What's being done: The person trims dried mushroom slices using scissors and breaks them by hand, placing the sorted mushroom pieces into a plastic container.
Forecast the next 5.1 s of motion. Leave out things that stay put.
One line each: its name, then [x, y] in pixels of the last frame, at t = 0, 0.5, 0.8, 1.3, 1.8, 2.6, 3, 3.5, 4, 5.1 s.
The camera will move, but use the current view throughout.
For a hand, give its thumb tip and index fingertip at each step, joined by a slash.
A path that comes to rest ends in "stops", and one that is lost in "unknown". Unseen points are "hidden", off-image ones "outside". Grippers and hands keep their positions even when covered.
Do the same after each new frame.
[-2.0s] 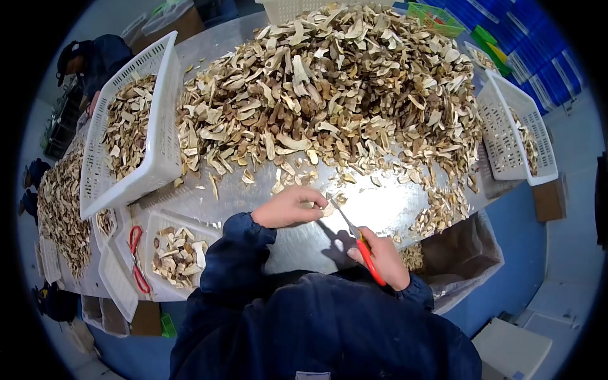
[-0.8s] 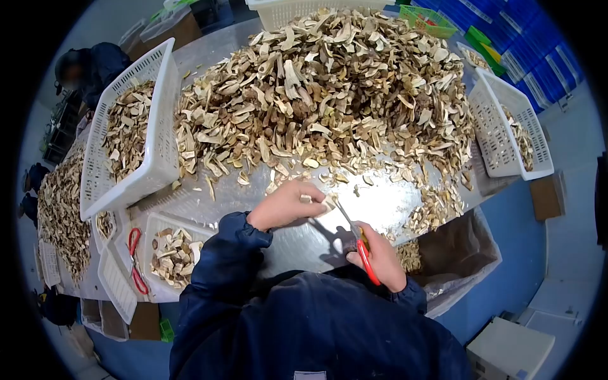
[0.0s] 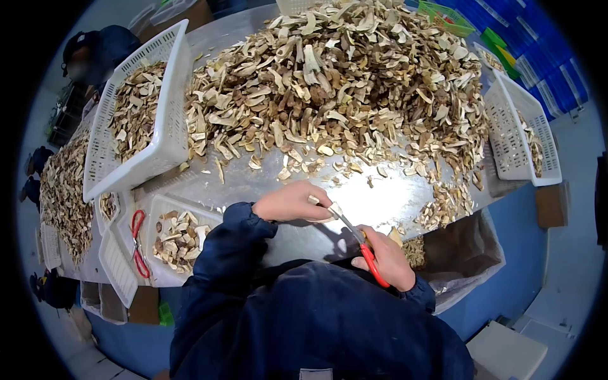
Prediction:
handful of dried mushroom slices: [328, 210] [288, 179] [262, 129] [277, 159] [287, 171] [324, 193] [313, 194] [250, 144] [265, 149] [274, 168]
left hand: [327, 215]/[327, 215] [292, 177]/[304, 170] [274, 131]/[270, 128] [271, 144]/[282, 132] [292, 165]/[300, 147] [328, 199]/[328, 192] [318, 199]/[324, 187] [265, 144]/[263, 142] [277, 153]/[272, 152] [272, 153]/[282, 149]
right hand: [351, 262]/[360, 229] [353, 252]/[362, 238] [358, 248]/[369, 237] [353, 247]/[363, 231] [353, 246]/[365, 230] [348, 252]/[362, 223] [350, 249]/[360, 231] [352, 248]/[365, 236] stops

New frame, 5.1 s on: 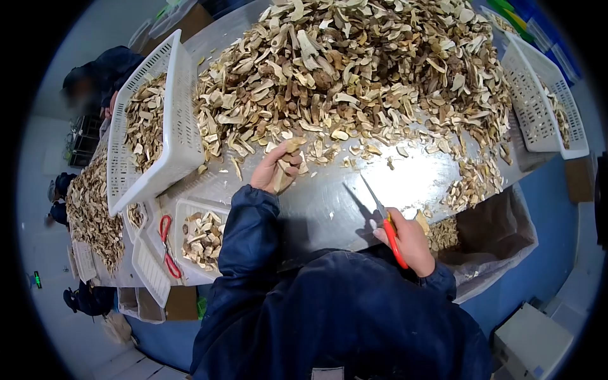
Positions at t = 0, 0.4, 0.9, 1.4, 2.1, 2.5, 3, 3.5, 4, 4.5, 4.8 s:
red and yellow scissors: [387, 219] [383, 222] [384, 222] [385, 222] [365, 206] [372, 220] [382, 220] [380, 219] [376, 221] [387, 226] [404, 257]
handful of dried mushroom slices: [287, 161] [252, 156] [286, 142] [295, 137] [203, 231] hidden hidden hidden hidden hidden hidden
handful of dried mushroom slices: hidden hidden hidden hidden hidden hidden [317, 151] [350, 174] [354, 179] [333, 183] hidden
left hand: [282, 146]/[292, 140] [245, 131]/[254, 125] [292, 145]/[287, 135] [302, 139]/[296, 131] [211, 229]/[202, 220] [284, 150]/[285, 138] [315, 144]/[317, 140] [340, 173]/[341, 166] [342, 179]/[344, 171] [327, 179]/[336, 164] [292, 168]/[298, 164]
right hand: [373, 232]/[387, 215] [370, 234]/[384, 216] [372, 234]/[385, 216] [373, 234]/[386, 215] [356, 223]/[364, 200] [360, 237]/[373, 215] [370, 235]/[383, 215] [365, 239]/[377, 208] [362, 238]/[377, 201] [378, 241]/[383, 230] [395, 268]/[404, 260]

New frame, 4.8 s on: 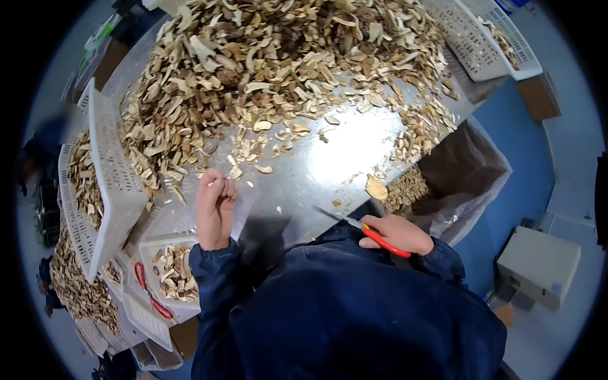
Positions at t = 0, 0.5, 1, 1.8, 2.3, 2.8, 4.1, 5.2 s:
red and yellow scissors: [367, 229] [386, 208] [414, 188] [369, 170] [355, 174] [324, 198] [342, 184] [332, 195]
handful of dried mushroom slices: hidden hidden hidden hidden [249, 147] [279, 176] [269, 149] [277, 178]
left hand: [216, 180]/[221, 174] [283, 220]/[291, 226] [262, 132]/[257, 121] [258, 92]/[256, 85] [260, 145]/[264, 137] [288, 166]/[286, 159] [265, 137]/[284, 135] [280, 178]/[287, 173]
right hand: [360, 244]/[369, 232] [381, 216]/[375, 215] [428, 183]/[398, 180] [374, 168]/[346, 171] [343, 181]/[338, 174] [312, 219]/[319, 185] [333, 199]/[334, 185] [320, 214]/[334, 190]

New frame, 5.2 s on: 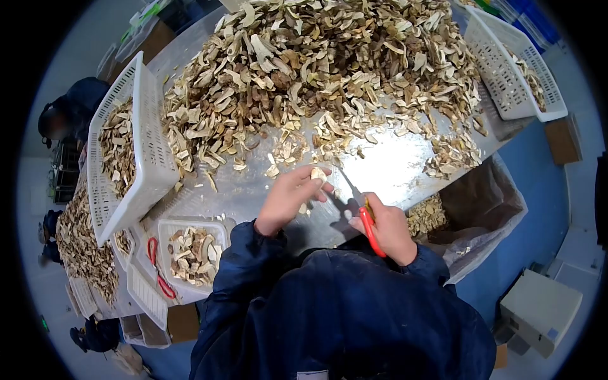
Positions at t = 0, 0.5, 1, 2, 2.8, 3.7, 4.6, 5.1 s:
red and yellow scissors: [363, 206] [382, 200] [382, 199] [392, 200] [355, 221] [399, 209] [386, 200] [373, 202]
handful of dried mushroom slices: [316, 180] [311, 145] [298, 146] [320, 142] [278, 141] [330, 126] [304, 165] [319, 200]
left hand: [320, 181]/[326, 178] [317, 146]/[316, 138] [311, 132]/[312, 129] [325, 152]/[325, 142] [287, 119]/[294, 111] [334, 138]/[337, 121] [312, 144]/[323, 143] [322, 182]/[332, 183]
right hand: [349, 221]/[365, 202] [368, 212]/[383, 196] [369, 213]/[382, 196] [378, 211]/[390, 196] [349, 232]/[355, 238] [402, 208]/[389, 223] [377, 210]/[378, 213] [361, 222]/[377, 190]

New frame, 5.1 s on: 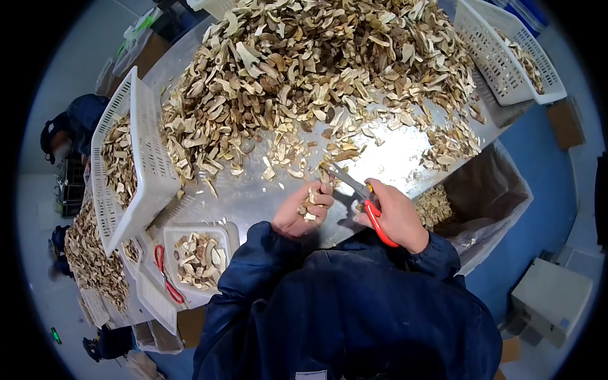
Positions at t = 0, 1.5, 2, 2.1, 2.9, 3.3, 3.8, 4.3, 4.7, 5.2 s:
red and yellow scissors: [367, 199] [376, 179] [395, 180] [395, 179] [392, 178] [393, 179] [393, 179] [388, 178] [377, 189] [395, 173]
handful of dried mushroom slices: hidden hidden hidden hidden [308, 123] [324, 130] [328, 132] [333, 134] [348, 150] [320, 120]
left hand: [314, 181]/[324, 182] [181, 250]/[178, 240] [304, 129]/[306, 121] [304, 133]/[304, 126] [307, 124]/[315, 115] [330, 134]/[329, 127] [324, 122]/[323, 128] [346, 133]/[343, 135] [354, 154]/[353, 154] [326, 125]/[328, 126]
right hand: [356, 219]/[370, 186] [366, 187]/[369, 180] [387, 182]/[376, 175] [387, 182]/[376, 175] [385, 181]/[374, 174] [385, 180]/[374, 173] [387, 179]/[374, 173] [374, 186]/[377, 177] [364, 204]/[378, 183] [391, 177]/[378, 175]

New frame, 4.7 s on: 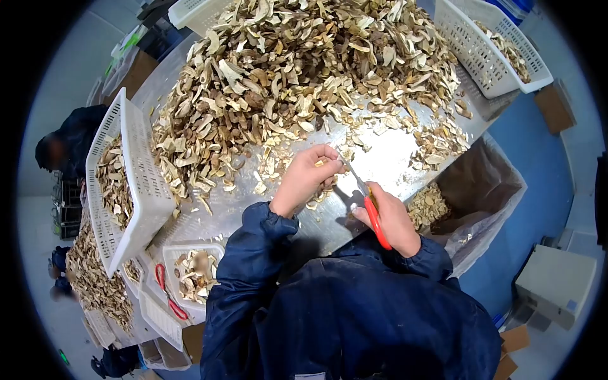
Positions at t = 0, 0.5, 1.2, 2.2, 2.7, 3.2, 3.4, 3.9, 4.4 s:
red and yellow scissors: [367, 196] [383, 178] [387, 178] [357, 202] [342, 211] [351, 179] [383, 172] [403, 178] [430, 179]
handful of dried mushroom slices: [334, 160] [306, 131] [327, 116] [311, 167] [296, 190] [197, 262] hidden hidden hidden
scattered mushroom trimmings: [329, 170] [329, 170] [329, 170] [329, 170] [329, 170] [329, 170] [329, 170] [340, 159] [380, 152]
left hand: [340, 163]/[340, 163] [311, 136]/[314, 137] [333, 118]/[336, 113] [319, 175]/[312, 164] [304, 195]/[300, 182] [206, 262]/[189, 254] [296, 237]/[264, 206] [352, 186]/[331, 153] [388, 175]/[379, 138]
right hand: [354, 212]/[367, 190] [379, 182]/[366, 181] [384, 181]/[369, 177] [344, 222]/[359, 187] [332, 227]/[340, 209] [345, 189]/[339, 178] [372, 175]/[366, 166] [396, 181]/[386, 169] [425, 183]/[412, 167]

